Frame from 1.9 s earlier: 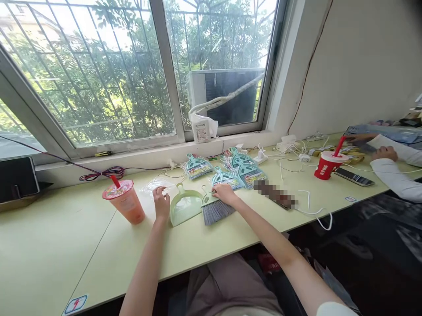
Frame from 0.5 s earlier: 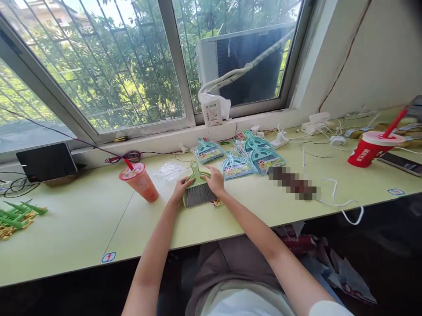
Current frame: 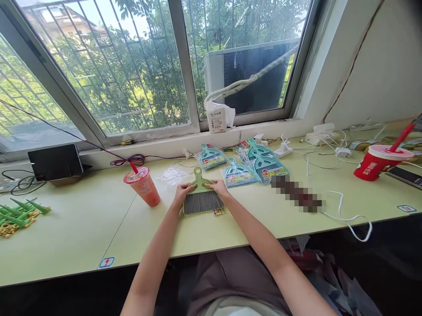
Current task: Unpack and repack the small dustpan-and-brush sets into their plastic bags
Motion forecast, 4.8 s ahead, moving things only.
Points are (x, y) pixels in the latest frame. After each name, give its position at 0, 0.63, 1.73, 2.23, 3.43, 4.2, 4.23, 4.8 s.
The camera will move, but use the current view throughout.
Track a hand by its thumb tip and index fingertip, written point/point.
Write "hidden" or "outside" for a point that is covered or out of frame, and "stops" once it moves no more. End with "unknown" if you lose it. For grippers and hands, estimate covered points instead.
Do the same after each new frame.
small green dustpan: (200, 195) (189, 177) (182, 177) (195, 178) (198, 178) stops
small green brush with gray bristles: (201, 197) (190, 180) (184, 178) (196, 178) (198, 178) stops
colorful paper label card: (219, 212) (219, 212) (202, 205) (200, 186) (201, 186) (202, 181) (201, 181) (206, 183)
left hand: (197, 186)/(197, 184) (180, 176)/(183, 177) (179, 181)/(179, 179) (191, 181)/(193, 180) (198, 189)/(196, 181) (198, 186)/(193, 177) (197, 185)/(193, 177) (201, 187)/(197, 178)
right hand: (203, 184)/(206, 181) (207, 176)/(204, 174) (205, 197)/(205, 192) (205, 181)/(206, 178) (207, 181)/(207, 177) (215, 177)/(221, 172) (213, 179)/(220, 174) (207, 183)/(209, 180)

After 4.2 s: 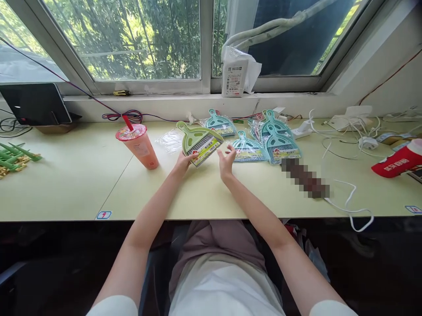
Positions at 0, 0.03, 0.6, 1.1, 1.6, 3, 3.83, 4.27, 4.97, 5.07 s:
small green dustpan: (199, 143) (199, 143) (202, 145) (207, 145) (204, 151) (201, 151) (203, 144) (206, 143) stops
small green brush with gray bristles: (200, 143) (200, 143) (202, 145) (207, 145) (204, 151) (202, 151) (204, 144) (207, 143) stops
colorful paper label card: (205, 151) (205, 151) (209, 153) (213, 152) (210, 155) (206, 154) (209, 149) (212, 149) (212, 150) (214, 152)
clear plastic bag: (170, 141) (170, 141) (170, 141) (170, 141) (175, 146) (183, 130) (195, 129) (198, 132) (202, 136) (206, 138)
left hand: (199, 155)/(195, 145) (199, 155)/(195, 145) (203, 157)/(199, 147) (188, 152)/(188, 146) (187, 155)/(185, 150) (180, 154)/(189, 140) (197, 150)/(203, 150) unknown
right hand: (220, 149)/(228, 145) (217, 150)/(226, 146) (209, 153)/(212, 151) (215, 152)/(217, 149) (212, 154)/(213, 151) (210, 154)/(212, 151) (210, 150)/(214, 149) (211, 151)/(215, 148) (215, 150)/(215, 149) (219, 148)/(219, 148)

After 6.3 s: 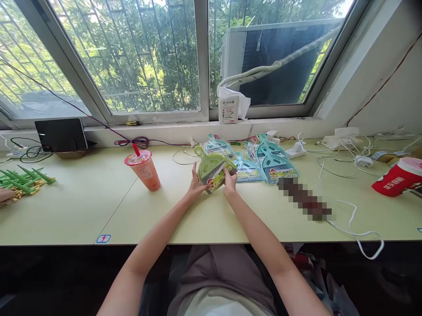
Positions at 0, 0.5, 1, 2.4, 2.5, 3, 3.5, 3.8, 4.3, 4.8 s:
small green dustpan: (214, 170) (207, 167) (209, 165) (207, 165) (213, 164) (209, 166) stops
colorful paper label card: (220, 176) (212, 170) (213, 168) (211, 169) (216, 167) (213, 170) stops
left hand: (212, 185)/(195, 162) (207, 179)/(185, 161) (201, 174)/(199, 173) (204, 172)/(204, 168) (208, 177)/(211, 173) (205, 174)/(206, 171) (204, 175)/(203, 173) (206, 175)/(203, 172) stops
right hand: (225, 167)/(228, 167) (211, 174)/(215, 170) (212, 172)/(216, 169) (211, 172)/(216, 169) (212, 172)/(217, 169) (213, 172)/(218, 168) (211, 175)/(215, 172) stops

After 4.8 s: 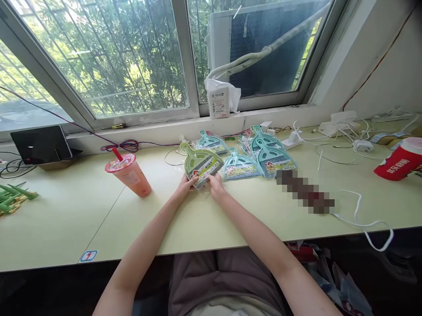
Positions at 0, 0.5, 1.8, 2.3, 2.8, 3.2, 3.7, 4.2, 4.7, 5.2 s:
small green dustpan: (202, 165) (204, 165) (184, 163) (193, 168) (195, 166) (194, 165) (201, 161) (198, 162) (220, 162) (231, 164)
small green brush with gray bristles: (202, 165) (204, 165) (186, 163) (194, 168) (195, 166) (194, 165) (201, 161) (198, 162) (221, 163) (231, 164)
colorful paper label card: (206, 170) (208, 171) (189, 168) (196, 173) (197, 172) (196, 170) (202, 167) (199, 169) (222, 169) (230, 170)
clear plastic bag: (202, 167) (204, 167) (186, 166) (193, 169) (195, 167) (194, 166) (201, 161) (198, 162) (220, 162) (231, 164)
left hand: (200, 177)/(198, 171) (199, 176)/(197, 170) (183, 173)/(179, 170) (188, 179)/(186, 178) (189, 182)/(187, 180) (187, 185)/(187, 179) (192, 174)/(180, 160) (188, 170)/(187, 170) (211, 174)/(207, 174) (226, 168)/(220, 171)
right hand: (206, 175)/(209, 171) (205, 173)/(209, 170) (209, 169)/(204, 164) (211, 165)/(211, 168) (211, 164)/(209, 167) (210, 164)/(208, 157) (215, 164)/(215, 161) (212, 166)/(214, 162) (237, 166)/(237, 159) (242, 163)/(235, 154)

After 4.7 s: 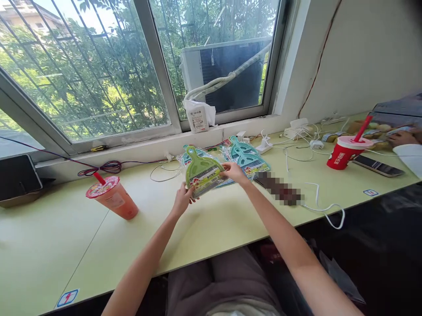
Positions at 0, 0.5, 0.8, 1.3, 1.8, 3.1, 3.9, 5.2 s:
small green dustpan: (204, 173) (214, 174) (214, 167) (216, 170) (215, 171) (204, 179) (182, 176) (193, 177)
small green brush with gray bristles: (204, 174) (214, 174) (214, 167) (216, 170) (215, 171) (204, 179) (183, 176) (193, 177)
colorful paper label card: (206, 180) (215, 179) (213, 174) (215, 175) (213, 177) (206, 183) (187, 183) (198, 181)
clear plastic bag: (204, 173) (214, 174) (214, 167) (216, 170) (216, 171) (204, 179) (182, 176) (160, 172)
left hand: (196, 186)/(193, 187) (210, 178)/(206, 182) (205, 173)/(203, 179) (182, 183)/(184, 189) (183, 184)/(185, 189) (187, 181)/(189, 191) (172, 177)/(175, 176) (154, 180)/(163, 180)
right hand: (219, 175)/(218, 169) (223, 172)/(216, 164) (213, 172)/(209, 166) (214, 170)/(210, 164) (208, 174)/(203, 172) (223, 176)/(217, 173) (191, 190)/(191, 193) (202, 176)/(205, 174)

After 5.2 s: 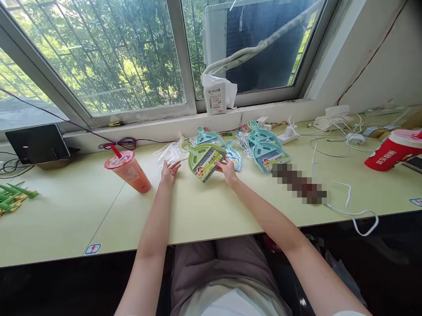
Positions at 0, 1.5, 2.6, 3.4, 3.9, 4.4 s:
small green dustpan: (204, 161) (212, 156) (192, 173) (189, 169) (205, 177) (209, 176)
small green brush with gray bristles: (205, 161) (215, 158) (218, 170) (220, 172) (208, 173) (208, 174)
colorful paper label card: (210, 165) (205, 187) (205, 187) (205, 187) hidden hidden
clear plastic bag: (171, 153) (161, 158) stops
left hand: (166, 160)/(174, 160) (212, 169)/(209, 158) (182, 164)/(184, 165) (179, 160)/(180, 161) (200, 162)/(204, 161) (202, 163)/(204, 159)
right hand: (214, 160)/(217, 158) (211, 160)/(210, 154) (224, 161)/(222, 164) (225, 159)/(225, 159) (214, 156)/(214, 158) (213, 159)/(210, 160)

